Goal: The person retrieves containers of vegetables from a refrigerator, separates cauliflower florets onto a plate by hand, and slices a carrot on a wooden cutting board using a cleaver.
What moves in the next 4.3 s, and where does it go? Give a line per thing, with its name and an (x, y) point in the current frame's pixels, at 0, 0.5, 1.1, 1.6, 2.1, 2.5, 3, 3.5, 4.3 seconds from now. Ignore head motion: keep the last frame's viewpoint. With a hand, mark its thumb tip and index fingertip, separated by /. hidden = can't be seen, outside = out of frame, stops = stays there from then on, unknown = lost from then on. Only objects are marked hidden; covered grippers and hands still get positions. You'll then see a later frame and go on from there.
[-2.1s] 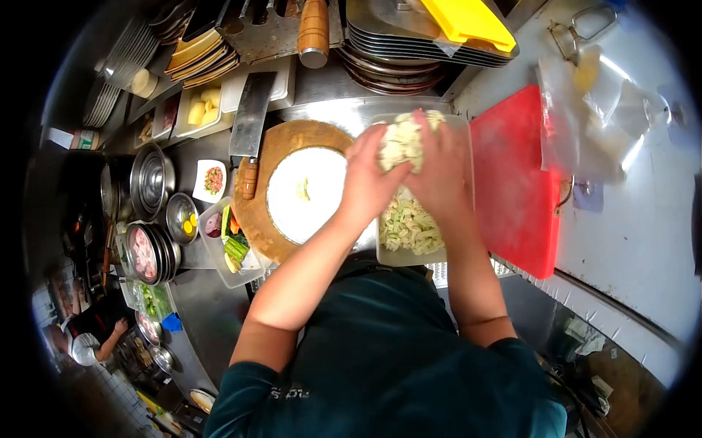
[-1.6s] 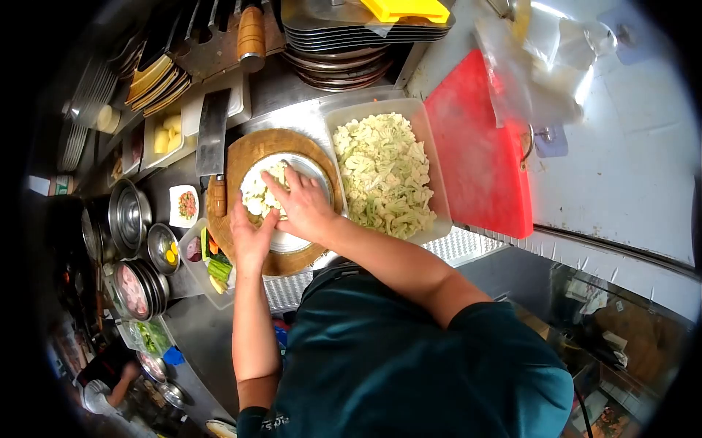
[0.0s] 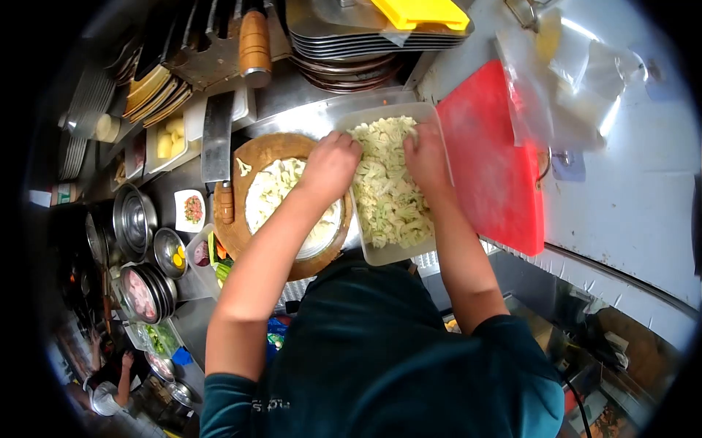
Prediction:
left hand: (345, 160)/(351, 154) (362, 153)/(361, 149) (273, 206)/(267, 198) (287, 232)/(262, 210) (235, 195)/(227, 182) (256, 155)/(252, 163) (256, 196)/(256, 200) (300, 225)/(284, 195) (286, 235)/(262, 212)
right hand: (411, 136)/(411, 131) (384, 191)/(408, 159) (392, 203)/(389, 181) (300, 235)/(283, 203) (389, 172)/(387, 151) (382, 192)/(368, 177) (351, 204)/(351, 187) (305, 235)/(298, 227) (425, 169)/(429, 156)

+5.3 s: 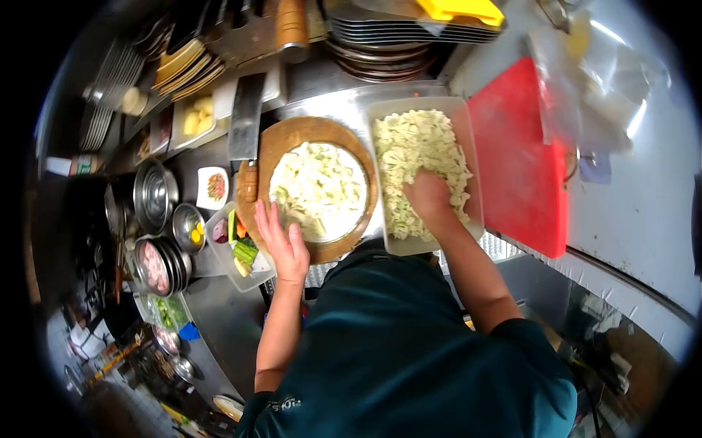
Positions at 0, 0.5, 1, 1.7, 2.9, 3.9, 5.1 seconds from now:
left hand: (294, 225)/(274, 203) (276, 234)/(260, 219) (276, 237)/(259, 222) (340, 228)/(326, 208) (342, 226)/(323, 200) (321, 242)/(291, 221) (301, 236)/(272, 219)
right hand: (404, 186)/(418, 181) (400, 181)/(416, 180) (404, 188)/(417, 184) (330, 224)/(318, 210) (428, 104)/(432, 87) (412, 137)/(411, 138) (447, 183)/(458, 176)

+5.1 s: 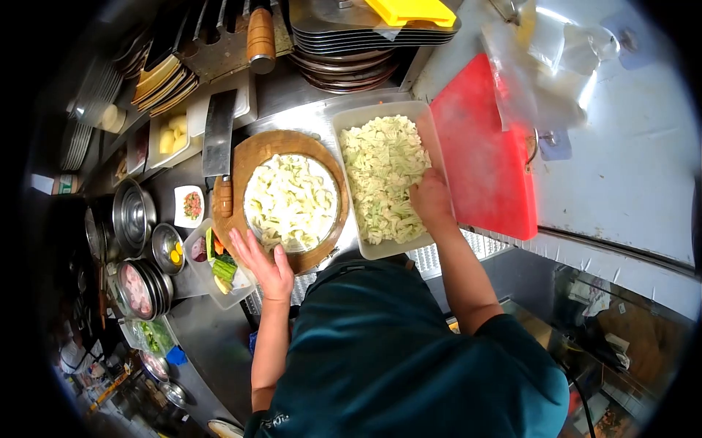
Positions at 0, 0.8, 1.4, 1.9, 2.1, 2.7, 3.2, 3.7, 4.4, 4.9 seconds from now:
round metal plate: (292, 204) (292, 204) (292, 204) (292, 204) (292, 204) (290, 204) (265, 265) (211, 372) (198, 397) (194, 395)
left hand: (277, 245)/(248, 229) (298, 233)/(256, 212) (310, 248)/(264, 222) (308, 242)/(257, 221) (305, 240)/(268, 216) (282, 247)/(275, 245) (270, 303)/(263, 297) (232, 388)/(224, 383) (214, 407)/(210, 405) (188, 406)/(193, 406)
right hand: (416, 185)/(426, 176) (275, 225)/(263, 205) (309, 227)/(301, 188) (307, 217)/(309, 210) (358, 162)/(363, 154) (280, 165)/(281, 145) (237, 235)/(237, 215) (185, 359)/(183, 348) (184, 382)/(175, 372) (203, 373)/(190, 361)

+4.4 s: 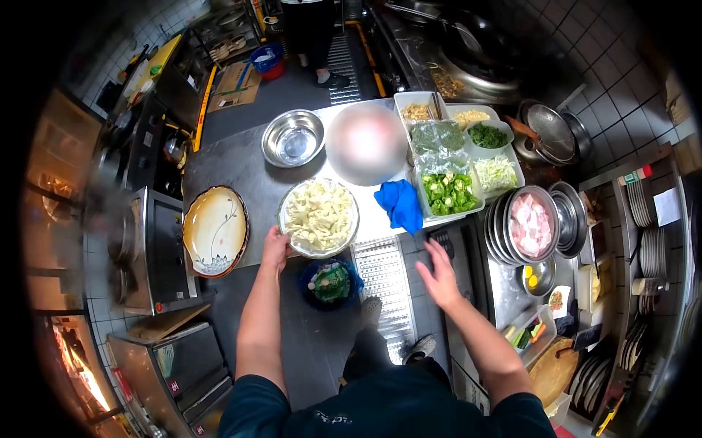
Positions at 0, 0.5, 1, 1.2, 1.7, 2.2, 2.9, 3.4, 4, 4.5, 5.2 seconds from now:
plastic tub of cauliflower: (540, 422) (540, 422) (540, 422) (540, 422) (540, 422) (540, 422) (540, 422) (533, 426) outside outside outside
empty steel bowl: (293, 138) (291, 140) (271, 137) (303, 143) (572, 250) (585, 249) stops
left hand: (290, 238)/(288, 225) (271, 162)/(266, 168) (262, 163)/(263, 167) (277, 176)/(275, 175) (553, 259)/(554, 254) (581, 285)/(577, 279) (516, 327)/(512, 327) (499, 356)/(508, 338) outside outside outside
right hand: (418, 266)/(427, 245) (476, 347)/(486, 327) (500, 379)/(513, 367) (502, 380)/(518, 370) (524, 396)/(530, 393) (529, 432)/(526, 436) outside outside outside outside outside

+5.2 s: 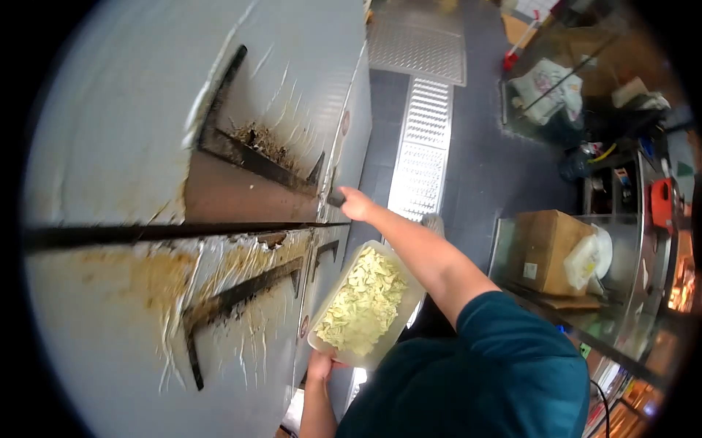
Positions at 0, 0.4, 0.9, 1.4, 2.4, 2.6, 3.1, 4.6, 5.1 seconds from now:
plastic tub of cauliflower: (364, 304) (375, 301) (384, 169) (350, 146) hidden hidden hidden hidden hidden
grey refrigerator door: (347, 137) (376, 124) (430, 49) (422, 62) (418, 74) (376, 233) hidden hidden hidden
left hand: (336, 350)/(337, 338) (364, 343)/(361, 336) (397, 207)/(396, 204) (367, 153)/(368, 151) (388, 352)/(382, 353) (402, 367)/(395, 369) (433, 416)/(435, 414) outside outside
right hand: (343, 205)/(339, 192) (399, 214)/(388, 203) (487, 87)/(483, 70) (484, 78)/(483, 61) (447, 173)/(440, 150) (407, 221)/(394, 195) (333, 431)/(346, 422) outside outside

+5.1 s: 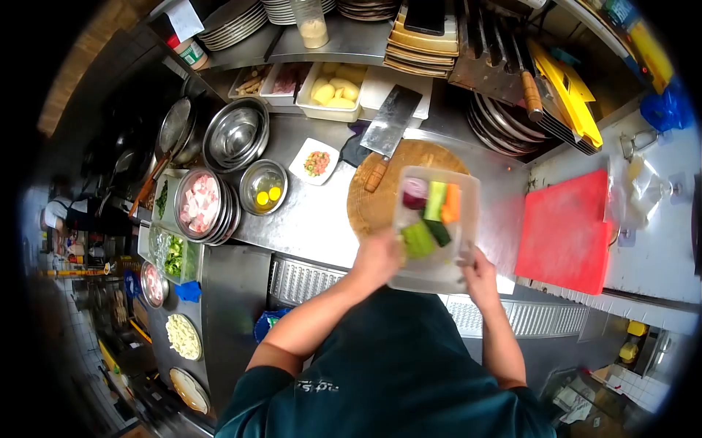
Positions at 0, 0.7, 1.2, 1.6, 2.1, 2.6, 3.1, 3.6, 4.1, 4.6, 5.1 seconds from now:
plastic tub of mixed vegetables: (433, 228) (496, 228) stops
small white square dish of garnish: (315, 162) (317, 161) (323, 188) (335, 203) stops
cleaver with wooden handle: (388, 130) (388, 130) (388, 130) (388, 130) (394, 126) (400, 132) (388, 216) (402, 195) (444, 200) stops
carrot piece: (448, 209) (448, 209) (448, 209) (518, 210) (526, 217) (507, 217) (460, 207) (436, 226) (427, 243) stops
left hand: (398, 242)/(396, 241) (308, 182)/(305, 181) (306, 205)/(303, 192) (308, 215)/(293, 203) (383, 178)/(380, 154) (377, 180)/(374, 156) (364, 267)/(362, 250) (381, 240)/(377, 216) (428, 253)/(432, 229) (429, 255)/(430, 237) (429, 259)/(431, 238)
right hand: (466, 265)/(465, 244) (509, 253)/(511, 246) (511, 228)/(515, 216) (502, 223)/(505, 213) (517, 229)/(515, 226) (501, 234)/(509, 223) (464, 219)/(464, 215) (450, 237)/(453, 222) (454, 253)/(460, 244) stops

